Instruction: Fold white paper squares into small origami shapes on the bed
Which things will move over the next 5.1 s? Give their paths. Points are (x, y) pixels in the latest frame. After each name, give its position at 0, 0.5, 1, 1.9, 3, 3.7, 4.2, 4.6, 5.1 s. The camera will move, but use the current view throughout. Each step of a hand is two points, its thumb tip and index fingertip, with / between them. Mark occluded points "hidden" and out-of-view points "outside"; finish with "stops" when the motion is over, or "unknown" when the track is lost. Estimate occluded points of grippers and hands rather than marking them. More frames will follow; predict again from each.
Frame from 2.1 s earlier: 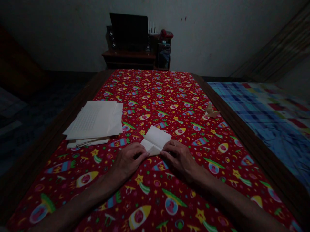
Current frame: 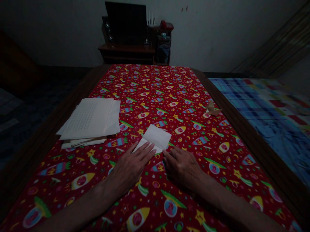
small folded white paper: (155, 140) (154, 141) (154, 142) (162, 150) (159, 148) stops
left hand: (144, 161)/(156, 152) (134, 167)/(147, 158) (146, 160)/(147, 158) (143, 170)/(160, 160) (146, 171)/(159, 162) (143, 174)/(161, 164) (143, 175)/(160, 169) (143, 169)/(156, 168) (147, 164)/(159, 162)
right hand: (167, 158)/(164, 156) (166, 157)/(167, 158) (166, 137)/(165, 132) (176, 176)/(164, 168) (163, 153)/(166, 153) stops

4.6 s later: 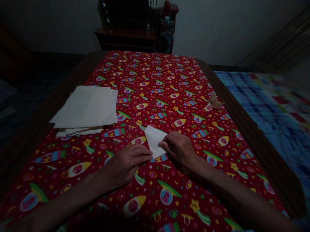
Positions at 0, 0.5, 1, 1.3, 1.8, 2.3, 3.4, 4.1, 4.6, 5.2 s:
left hand: (141, 159)/(154, 159) (145, 154)/(157, 153) (140, 161)/(157, 156) (143, 161)/(157, 156) (145, 162)/(157, 156) (143, 161)/(157, 156) (151, 160)/(158, 157) (154, 141)/(157, 126) (154, 139)/(155, 131) (153, 139)/(154, 129)
right hand: (161, 144)/(165, 145) (161, 143)/(166, 145) (161, 143)/(166, 145) (162, 142)/(166, 145) (163, 178)/(157, 158) (165, 168)/(158, 154) (166, 165)/(160, 151) (172, 147)/(178, 139) (175, 143)/(176, 144) (175, 145)/(176, 143)

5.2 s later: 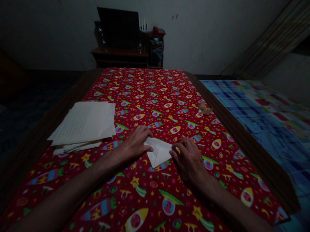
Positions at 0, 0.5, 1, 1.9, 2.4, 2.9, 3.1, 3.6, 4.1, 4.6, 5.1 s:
small folded white paper: (159, 151) (159, 152) (158, 151) (158, 150) (159, 148) (158, 151) (159, 150) (159, 150) (158, 146) (156, 148) (156, 144)
left hand: (151, 148)/(151, 138) (152, 148)/(153, 138) (151, 146)/(154, 140) (145, 149)/(150, 148) (155, 172)/(166, 156) (147, 149)/(149, 148) (151, 145)/(150, 135) (150, 146)/(146, 142) (144, 137)/(145, 138) (142, 152)/(143, 153) (144, 145)/(140, 149)
right hand: (173, 152)/(174, 150) (174, 151)/(173, 149) (168, 156)/(169, 151) (171, 160)/(165, 157) (173, 170)/(162, 159) (174, 171)/(168, 160) (170, 163)/(169, 163) (171, 155)/(175, 148) (174, 146)/(173, 146) (171, 155)/(170, 155) (171, 147)/(175, 153)

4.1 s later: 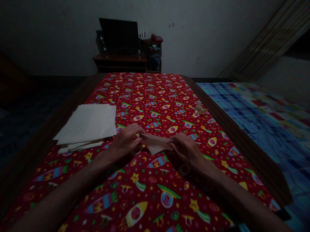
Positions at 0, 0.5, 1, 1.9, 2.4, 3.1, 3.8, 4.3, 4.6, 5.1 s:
small folded white paper: (156, 144) (155, 146) (155, 142) (156, 143) (155, 143) (155, 143) (153, 142) (151, 138) (148, 142) (150, 147)
left hand: (143, 136)/(144, 137) (141, 150)/(143, 152) (143, 144)/(140, 148) (149, 159)/(162, 149) (147, 161)/(156, 150) (146, 159)/(155, 148) (143, 148)/(149, 144) (143, 141)/(142, 127) (153, 151)/(154, 143) (151, 149)/(155, 135)
right hand: (171, 144)/(171, 144) (169, 152)/(168, 153) (169, 145)/(173, 151) (169, 144)/(172, 147) (168, 169)/(163, 150) (165, 160)/(160, 150) (162, 152)/(156, 147) (161, 143)/(159, 141) (157, 150)/(152, 145) (156, 148)/(152, 140)

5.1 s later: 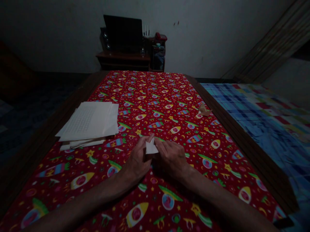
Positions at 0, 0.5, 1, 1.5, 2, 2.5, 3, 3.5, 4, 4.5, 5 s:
small folded white paper: (152, 147) (154, 153) (154, 153) (163, 146) (154, 137) (155, 145) (156, 144) (155, 141) (152, 151) (152, 149) (151, 152)
left hand: (153, 150)/(158, 135) (149, 151)/(159, 138) (146, 152)/(155, 140) (150, 150)/(155, 134) (150, 143)/(151, 147) (154, 147)/(155, 154) (157, 154)/(157, 155) (149, 152)/(153, 150) (151, 165)/(149, 162) (146, 165)/(152, 161) (146, 154)/(147, 149)
right hand: (158, 149)/(155, 140) (159, 149)/(158, 147) (162, 151)/(157, 144) (163, 145)/(162, 146) (165, 140)/(162, 131) (160, 149)/(161, 152) (159, 153)/(161, 153) (163, 148)/(161, 149) (162, 162)/(161, 159) (159, 152)/(158, 147) (158, 152)/(155, 150)

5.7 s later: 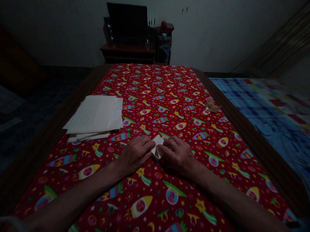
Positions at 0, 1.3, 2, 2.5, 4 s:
small folded white paper: (157, 148) (158, 149) (158, 149) (159, 149) (155, 158)
left hand: (152, 150)/(154, 150) (147, 153)/(161, 142) (147, 154)/(160, 143) (147, 153)/(160, 143) (154, 140)/(150, 148)
right hand: (162, 152)/(159, 148) (163, 156)/(162, 154) (166, 148)/(159, 138) (168, 146)/(164, 141) (165, 156)/(159, 149)

